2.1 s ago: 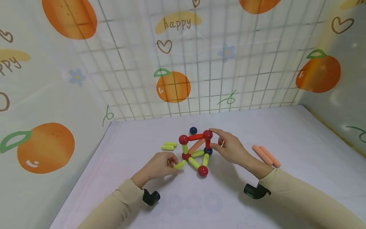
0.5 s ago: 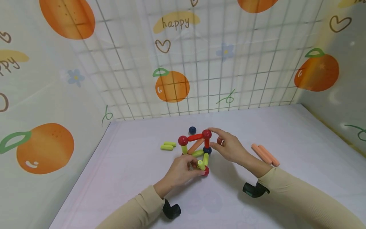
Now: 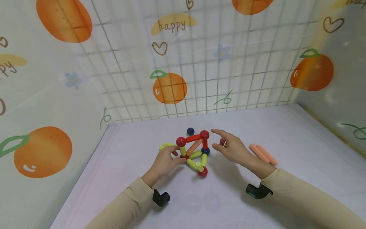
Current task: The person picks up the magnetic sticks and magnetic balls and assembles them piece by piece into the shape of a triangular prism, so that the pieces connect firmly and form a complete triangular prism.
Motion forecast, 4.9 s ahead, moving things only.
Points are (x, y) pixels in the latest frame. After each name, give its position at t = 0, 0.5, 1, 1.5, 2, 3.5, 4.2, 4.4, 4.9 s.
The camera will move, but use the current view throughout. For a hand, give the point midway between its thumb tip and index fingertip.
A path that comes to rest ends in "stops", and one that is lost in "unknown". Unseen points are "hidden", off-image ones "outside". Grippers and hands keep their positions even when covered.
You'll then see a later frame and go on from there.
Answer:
magnetic stick and ball structure: (194, 151) (194, 151) (191, 154) (190, 156) (189, 156) (186, 156) (187, 156) stops
short yellow-green magnetic stick: (200, 167) (200, 167) (205, 162) (206, 158) stops
blue magnetic ball: (190, 132) (190, 132) (190, 132) (190, 132) (190, 132) (189, 130) (200, 133) (205, 137) (206, 148)
left hand: (183, 154) (180, 143) (179, 151) (179, 157) stops
right hand: (211, 138) (209, 154) (203, 162) (204, 158) (203, 152) (189, 132) (199, 135) (203, 139) (205, 150)

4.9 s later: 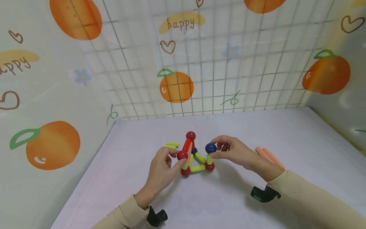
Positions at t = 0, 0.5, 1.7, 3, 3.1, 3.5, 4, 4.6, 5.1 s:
magnetic stick and ball structure: (194, 156) (194, 157) (203, 150) stops
blue magnetic ball: (211, 148) (210, 149) (219, 146) stops
long peach magnetic stick: (274, 158) (274, 158) hidden (275, 156) (276, 156) (273, 150) (241, 146) (211, 157) (209, 155)
left hand: (182, 156) (182, 156) (192, 148) stops
right hand: (209, 150) (209, 152) (228, 148) (283, 164) (283, 164) (279, 154) (250, 153) (220, 161) (217, 160)

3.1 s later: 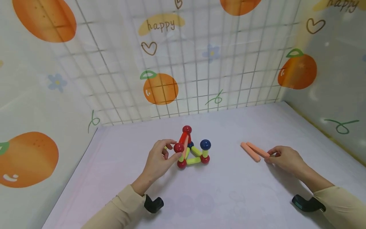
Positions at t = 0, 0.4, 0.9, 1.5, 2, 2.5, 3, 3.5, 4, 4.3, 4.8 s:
long peach magnetic stick: (259, 150) (256, 145) (226, 143) (198, 156) (196, 154) (195, 154) stops
right hand: (265, 157) (261, 148) (234, 149) (207, 159) (204, 159) (205, 159) (204, 156) (203, 158) (202, 157) (203, 150) (202, 145)

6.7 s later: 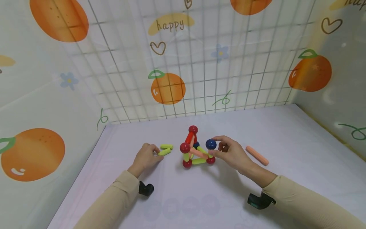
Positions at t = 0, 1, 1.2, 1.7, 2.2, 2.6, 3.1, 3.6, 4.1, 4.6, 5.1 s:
short yellow-green magnetic stick: (211, 155) (211, 155) (211, 155) (211, 155) (211, 155) (211, 155) (211, 155) (211, 155) (209, 157) (191, 161) (188, 155)
blue magnetic ball: (211, 144) (211, 145) (211, 145) (211, 144) (211, 144) (211, 144) (212, 143) (211, 144) (210, 146) (188, 152) (184, 145)
long peach magnetic stick: (198, 153) (198, 153) (198, 153) (198, 153) (198, 153) (198, 153) (198, 153) (198, 153) (198, 155) (195, 151) (192, 147)
short yellow-green magnetic stick: (165, 152) (198, 144) (198, 145) (198, 147) (198, 147) (198, 147) (199, 147) (199, 147) (197, 147) (184, 143) (186, 136)
left hand: (160, 155) (193, 146) (193, 148) (193, 149) (193, 149) (193, 149) (194, 149) (193, 148) (190, 146) (178, 136) (184, 138)
right hand: (209, 146) (209, 147) (209, 147) (209, 147) (209, 146) (209, 146) (209, 146) (209, 146) (208, 149) (194, 161) (220, 142)

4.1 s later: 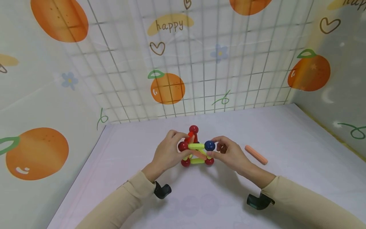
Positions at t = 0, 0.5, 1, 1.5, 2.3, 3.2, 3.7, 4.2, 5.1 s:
magnetic stick and ball structure: (196, 149) (192, 147) (194, 144) (193, 142) (189, 139) stops
short yellow-green magnetic stick: (209, 156) (190, 161) (187, 154) (184, 152) hidden hidden hidden hidden hidden
blue magnetic ball: (209, 146) (188, 152) (184, 144) (180, 142) (176, 137) stops
long peach magnetic stick: (198, 155) (195, 151) (192, 147) (188, 142) (185, 138) (184, 135) stops
long peach magnetic stick: (256, 155) (256, 155) (256, 155) (256, 155) (246, 149) (197, 145) (194, 145) stops
short yellow-green magnetic stick: (196, 146) (183, 142) (185, 135) (184, 133) (183, 129) stops
left hand: (190, 145) (177, 136) (184, 137) (180, 143) (175, 138) stops
right hand: (207, 148) (194, 160) (219, 141) (258, 157) (249, 155) (202, 150) (199, 151) (198, 151) (202, 150)

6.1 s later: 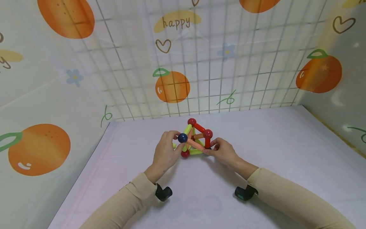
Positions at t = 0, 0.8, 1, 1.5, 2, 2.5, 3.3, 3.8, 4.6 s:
short yellow-green magnetic stick: (174, 146) (174, 146) (174, 146) (174, 146) (174, 146) (174, 146) (168, 146) (168, 145) (167, 137)
left hand: (181, 139) (182, 140) (182, 140) (179, 140) (162, 147) (162, 146) (165, 148) (165, 148) (165, 140)
right hand: (206, 149) (206, 149) (206, 148) (209, 145) (209, 138) (207, 137) stops

